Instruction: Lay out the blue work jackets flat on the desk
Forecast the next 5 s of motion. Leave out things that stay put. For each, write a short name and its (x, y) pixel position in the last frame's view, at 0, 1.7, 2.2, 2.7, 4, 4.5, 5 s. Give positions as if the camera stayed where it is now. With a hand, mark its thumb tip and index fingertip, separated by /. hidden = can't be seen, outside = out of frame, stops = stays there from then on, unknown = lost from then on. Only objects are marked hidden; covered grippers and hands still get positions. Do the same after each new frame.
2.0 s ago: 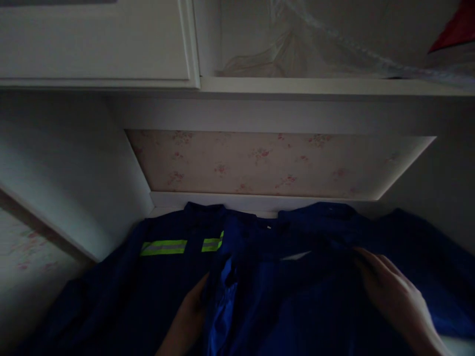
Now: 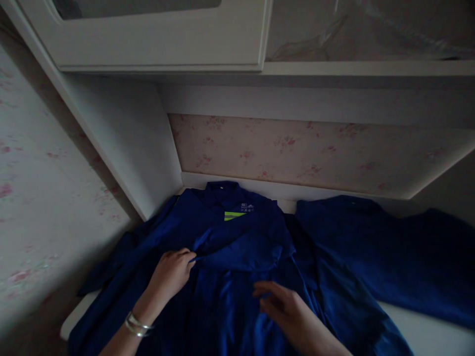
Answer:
blue work jacket with split reflective stripe: (226, 272) (204, 252) (204, 252) (204, 252) hidden hidden hidden
blue work jacket with continuous reflective stripe: (375, 252) (418, 242) (330, 261) (305, 268) hidden (218, 278) (218, 278)
left hand: (192, 259)/(199, 255) (247, 279)/(242, 258) unknown
right hand: (260, 304)/(251, 294) (391, 229)/(393, 228) (332, 292)/(312, 259) (365, 248)/(364, 245) unknown

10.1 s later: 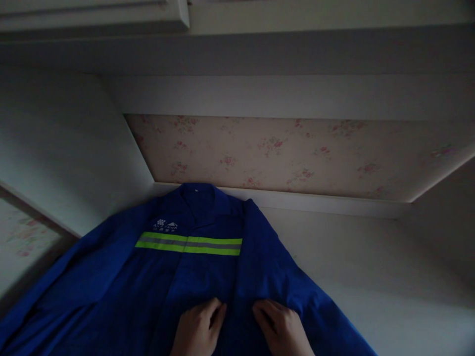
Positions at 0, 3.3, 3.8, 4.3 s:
blue work jacket with continuous reflective stripe: (186, 282) hidden hidden (263, 342)

